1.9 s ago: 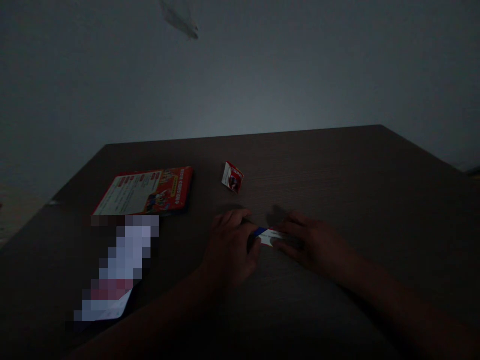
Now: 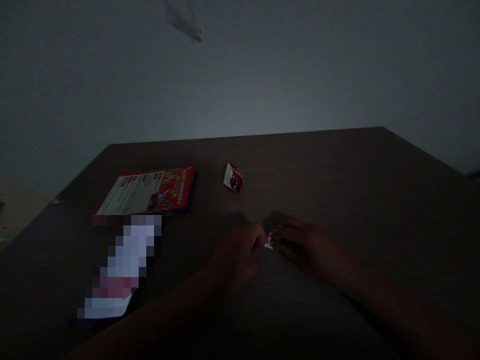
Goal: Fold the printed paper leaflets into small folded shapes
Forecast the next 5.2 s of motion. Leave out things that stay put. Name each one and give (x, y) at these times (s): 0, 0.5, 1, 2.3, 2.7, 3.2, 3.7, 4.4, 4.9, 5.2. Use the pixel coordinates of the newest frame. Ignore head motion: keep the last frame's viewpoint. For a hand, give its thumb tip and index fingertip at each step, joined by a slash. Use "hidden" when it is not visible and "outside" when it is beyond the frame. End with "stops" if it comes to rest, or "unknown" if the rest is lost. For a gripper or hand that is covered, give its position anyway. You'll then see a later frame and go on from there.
folded red and white leaflet: (270, 240) (272, 237) (269, 240) (270, 241) (271, 241) (272, 240) (270, 242) (276, 238) (282, 235) (278, 239)
left hand: (260, 243)/(261, 249) (261, 250)/(261, 255) (258, 236)/(259, 237) (257, 243)/(257, 238) (261, 239)/(261, 234) (265, 234)/(266, 231) (255, 245)/(258, 243) (265, 248)/(263, 243) (256, 238)/(263, 236) (258, 239)/(261, 229)
right hand: (278, 246)/(269, 244) (280, 250)/(263, 246) (280, 251)/(261, 247) (282, 252)/(265, 254) (283, 253)/(261, 251) (282, 252)/(261, 251) (281, 253)/(262, 253) (287, 236)/(278, 229) (298, 226)/(285, 222) (293, 234)/(279, 229)

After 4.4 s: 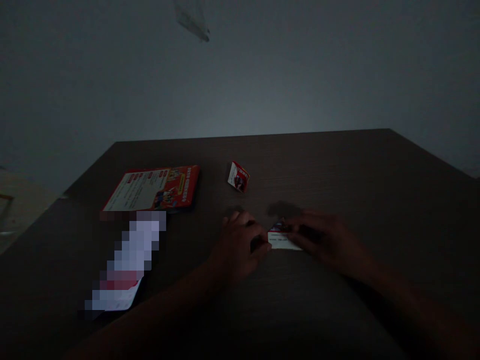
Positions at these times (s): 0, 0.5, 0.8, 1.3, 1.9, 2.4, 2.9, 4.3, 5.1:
folded red and white leaflet: (281, 237) (286, 234) (282, 238) (276, 239) (274, 233) (274, 232) (282, 227) (282, 230) (280, 231)
left hand: (269, 247)/(267, 242) (260, 237)/(267, 235) (262, 237)/(264, 228) (286, 282)/(271, 222) (283, 267)/(272, 225) (273, 271)/(285, 238) (274, 264)/(274, 257) (273, 253)/(266, 250) (274, 251)/(267, 252)
right hand: (292, 235)/(282, 228) (302, 225)/(289, 221) (297, 233)/(283, 228) (294, 240)/(282, 234) (293, 252)/(276, 239) (286, 256)/(280, 256) (287, 257)/(279, 258) (282, 244)/(278, 243) (287, 246)/(276, 244)

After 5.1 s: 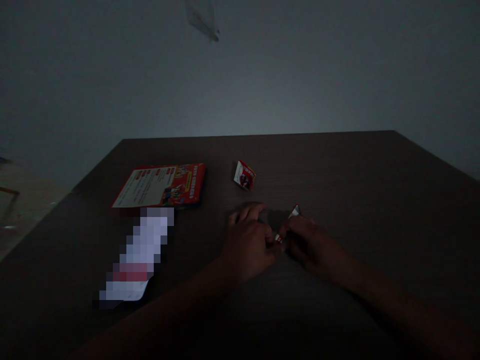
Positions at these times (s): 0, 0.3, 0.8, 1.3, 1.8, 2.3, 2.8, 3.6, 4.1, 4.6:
folded red and white leaflet: (286, 228) (285, 234) (283, 235) (293, 234) (293, 233) (293, 236) (293, 238) (293, 233) (288, 233) (281, 221)
left hand: (280, 248)/(273, 248) (268, 248)/(262, 247) (277, 246)/(272, 235) (273, 240)/(272, 235) (270, 239)/(271, 233) (270, 238)/(273, 233) (269, 239)/(273, 235) (265, 227)/(268, 224) (267, 223)/(267, 222) (279, 227)/(259, 194)
right hand: (292, 242)/(282, 241) (292, 240)/(282, 240) (291, 238)/(283, 237) (311, 219)/(303, 210) (312, 219)/(302, 212) (309, 226)/(302, 220) (310, 226)/(302, 219) (309, 230)/(313, 229) (305, 242)/(312, 243) (299, 239)/(309, 246)

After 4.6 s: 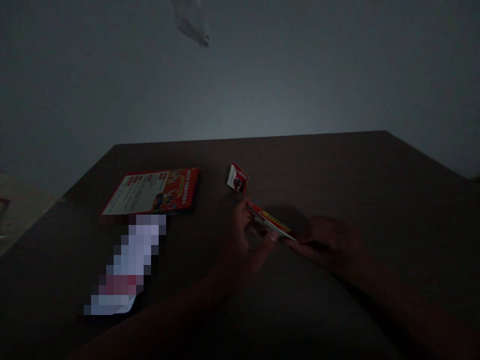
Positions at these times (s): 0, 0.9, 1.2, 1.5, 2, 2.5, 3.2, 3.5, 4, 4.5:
folded red and white leaflet: (274, 226) (279, 224) (286, 231) (286, 241) (286, 244) (287, 242) (284, 235) (286, 241) (285, 247) (280, 250)
left hand: (272, 232)/(252, 199) (275, 250)/(271, 213) (277, 255)/(279, 225) (279, 259)/(284, 233) (281, 262)/(285, 239) (282, 256)/(283, 245) (286, 257)/(286, 250) (290, 262)/(291, 252) (288, 260)/(285, 261) (290, 259)/(278, 258)
right hand: (292, 244)/(302, 251) (287, 242)/(289, 249) (285, 258)/(287, 264) (294, 285)/(273, 267) (316, 282)/(275, 265) (330, 236)/(295, 236) (316, 240)/(295, 209) (309, 234)/(295, 215) (300, 229)/(298, 228) (294, 231)/(294, 232)

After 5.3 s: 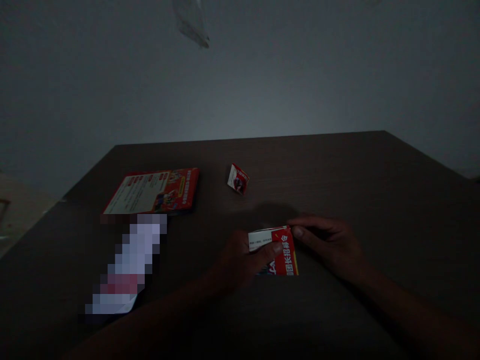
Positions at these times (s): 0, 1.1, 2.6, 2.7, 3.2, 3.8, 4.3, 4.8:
folded red and white leaflet: (275, 251) (274, 255) (274, 263) (275, 263) (276, 262) (285, 259) (288, 253) (280, 256)
left hand: (280, 247)/(273, 257) (275, 247)/(265, 255) (278, 241)/(277, 246) (277, 240)/(278, 245) (277, 241)/(275, 245) (270, 237)/(269, 241) (268, 230)/(268, 234) (270, 233)/(271, 242)
right hand: (293, 233)/(287, 227) (287, 236)/(281, 231) (282, 242)/(287, 255) (282, 242)/(287, 255) (283, 243)/(286, 253) (294, 235)/(298, 249) (298, 231)/(302, 244) (291, 237)/(292, 247)

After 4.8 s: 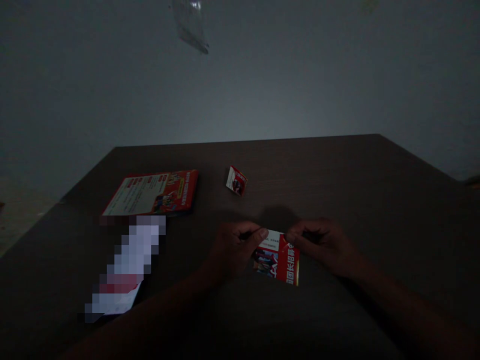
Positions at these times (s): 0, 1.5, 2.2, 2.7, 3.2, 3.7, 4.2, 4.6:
folded red and white leaflet: (277, 256) (290, 247) (277, 244) (269, 237) (270, 250) (272, 254) (273, 254) (276, 249)
left hand: (267, 233)/(268, 242) (279, 250)/(272, 221) (275, 249)/(276, 245) (280, 244)/(275, 241) (280, 241)/(275, 245) (274, 237)/(275, 243) (269, 228)/(277, 236) (266, 228)/(269, 243)
right hand: (287, 237)/(288, 247) (289, 226)/(286, 234) (285, 222)/(275, 232) (286, 230)/(283, 241) (282, 240)/(282, 251) (281, 241)/(280, 252) (284, 236)/(284, 249) (286, 232)/(287, 245)

